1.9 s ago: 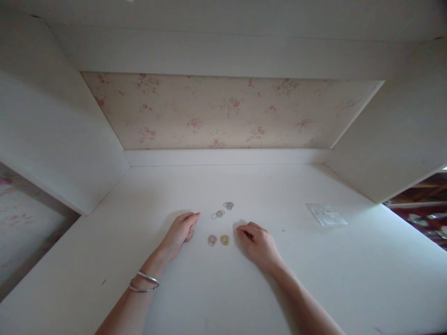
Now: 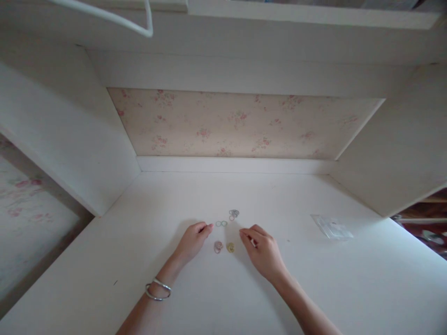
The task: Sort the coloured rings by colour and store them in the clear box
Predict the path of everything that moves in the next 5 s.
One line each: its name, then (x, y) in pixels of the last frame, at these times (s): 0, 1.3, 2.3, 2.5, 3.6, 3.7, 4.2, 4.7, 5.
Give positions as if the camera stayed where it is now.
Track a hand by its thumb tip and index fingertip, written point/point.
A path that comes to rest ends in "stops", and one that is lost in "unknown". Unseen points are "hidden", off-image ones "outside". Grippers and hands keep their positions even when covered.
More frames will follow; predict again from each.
grey ring: hidden hidden hidden hidden (242, 212) (242, 218) (242, 247) stops
left hand: (212, 225)/(204, 236) (229, 217)/(230, 218) (204, 227)/(202, 229) (198, 221)/(196, 228) (199, 221)/(200, 227) (199, 221)/(199, 229) (200, 222)/(199, 230) (201, 222)/(200, 230) (215, 221)/(214, 226)
right hand: (244, 233)/(238, 235) (261, 233)/(255, 235) (259, 235)/(253, 236) (255, 234)/(249, 235) (246, 212)/(242, 214) (249, 220)/(243, 221) (250, 249)/(243, 250) (249, 249)/(242, 250) (263, 231)/(257, 232)

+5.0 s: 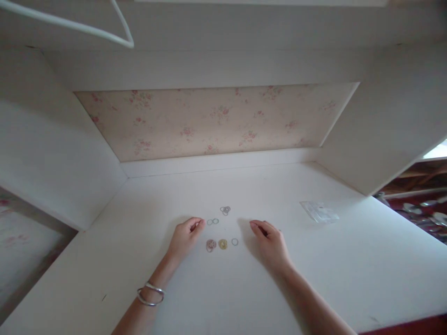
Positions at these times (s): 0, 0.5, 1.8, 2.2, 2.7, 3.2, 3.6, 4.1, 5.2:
grey ring: hidden (226, 209) (235, 238) (236, 240) hidden hidden hidden hidden hidden
grey ring: hidden hidden (230, 205) (230, 205) (230, 205) (230, 204) (232, 204) (235, 240) hidden
left hand: (204, 221)/(204, 226) (226, 210)/(225, 211) (235, 237)/(236, 240) (232, 235)/(234, 238) unknown
right hand: (253, 225)/(248, 226) (255, 223)/(250, 224) (255, 225)/(250, 226) (255, 225)/(250, 226) (249, 226)/(244, 228) (234, 205)/(230, 205) (236, 203)/(234, 206) (244, 243)/(237, 244) (253, 223)/(250, 226)

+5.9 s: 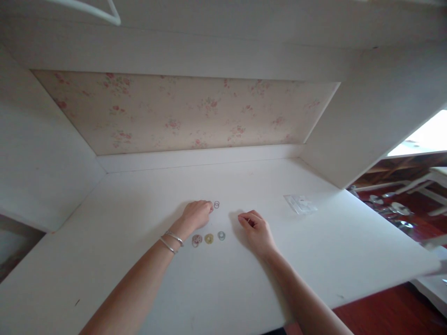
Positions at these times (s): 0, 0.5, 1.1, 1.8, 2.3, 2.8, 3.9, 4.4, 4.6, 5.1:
grey ring: (212, 207) (222, 232) hidden hidden hidden hidden hidden hidden hidden hidden
green ring: hidden hidden (203, 216) (201, 217) (204, 218) (228, 221) (235, 230) (235, 230) (235, 230) hidden
green ring: (202, 217) (202, 217) (202, 217) (202, 217) (202, 217) (202, 217) (207, 218) (209, 219) (210, 220) (238, 231)
left hand: (210, 211)/(212, 213) (218, 229)/(222, 231) (189, 222)/(189, 222) (178, 225)/(180, 226) (178, 226)/(181, 226) (178, 225)/(180, 227) (208, 221)/(208, 226) (209, 220)/(210, 224) (211, 222)/(212, 225) (238, 233)/(237, 237)
right hand: (241, 217)/(238, 219) (242, 217)/(238, 219) (241, 217)/(238, 220) (208, 220)/(205, 221) (210, 218)/(208, 223) (232, 218)/(228, 221) (254, 219)/(250, 220) stops

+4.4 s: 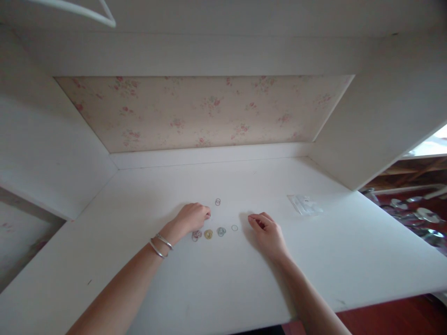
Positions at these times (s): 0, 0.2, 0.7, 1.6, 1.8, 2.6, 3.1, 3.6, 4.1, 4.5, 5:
green ring: (209, 215) (210, 216) (237, 228) hidden hidden hidden hidden hidden hidden hidden hidden
pale green ring: (198, 213) (198, 213) (198, 213) (198, 213) (198, 213) (204, 214) (232, 225) (237, 224) stops
left hand: (208, 216)/(209, 220) (210, 218)/(211, 222) (236, 230)/(236, 234) (177, 215)/(177, 216) (176, 216)/(177, 217) (179, 218)/(180, 218) (179, 218)/(179, 218) (180, 218)/(180, 219) (206, 209)/(207, 210) (220, 203)/(219, 203) (214, 204)/(214, 206)
right hand: (251, 218)/(248, 221) (252, 218)/(247, 220) (252, 218)/(247, 220) (242, 222)/(238, 224) (213, 221)/(212, 226) (210, 219)/(205, 216) (235, 225)/(233, 228) (242, 224)/(240, 227) (253, 215)/(250, 216) stops

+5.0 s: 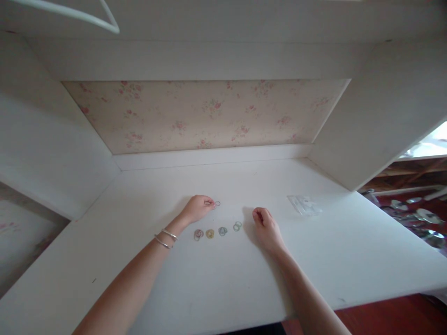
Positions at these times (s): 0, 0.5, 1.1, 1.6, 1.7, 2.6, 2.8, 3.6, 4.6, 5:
pink ring: (214, 204) (199, 227) hidden hidden hidden hidden hidden hidden hidden hidden
grey ring: (218, 203) (218, 203) (218, 203) (218, 203) (218, 203) (220, 212) (224, 227) hidden hidden hidden
left hand: (215, 204)/(216, 206) (200, 222)/(200, 223) (210, 224)/(211, 226) (221, 220)/(222, 223) (217, 214)/(218, 217) (219, 214)/(220, 218) (221, 226)/(224, 230) (186, 219)/(187, 220) stops
right hand: (256, 213)/(253, 215) (254, 214)/(253, 216) (253, 215)/(251, 216) (254, 215)/(251, 216) (254, 214)/(250, 216) (254, 215)/(250, 217) (253, 215)/(250, 217) (253, 217)/(249, 218) (297, 211)/(304, 201) (298, 207)/(301, 201)

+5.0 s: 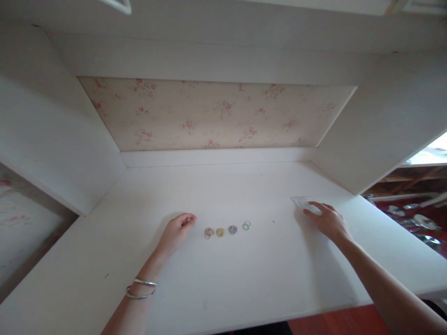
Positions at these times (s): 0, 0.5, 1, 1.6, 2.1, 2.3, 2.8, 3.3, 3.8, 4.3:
clear plastic compartment box: (307, 207) (231, 201) (213, 204) (211, 204) (210, 206) (209, 205) (215, 205) (215, 207) stops
clear plastic lid: (307, 205) (231, 199) (213, 201) (211, 201) (213, 201) (222, 190) (257, 197) (255, 202) stops
left hand: (196, 218)/(197, 220) (212, 208)/(208, 199) (214, 215)/(211, 195) (214, 213)/(213, 197) (215, 215)/(213, 198) (215, 214)/(211, 197) (216, 216)/(212, 199) (214, 219)/(212, 200) (213, 216)/(210, 202) (206, 224)/(206, 227)
right hand: (305, 208)/(308, 202) (241, 209)/(236, 199) (224, 212)/(215, 197) (213, 211)/(211, 197) (215, 207)/(212, 194) (220, 198)/(219, 182) (266, 197)/(268, 190) (255, 207)/(261, 197) (255, 211)/(257, 198) (256, 211)/(255, 198)

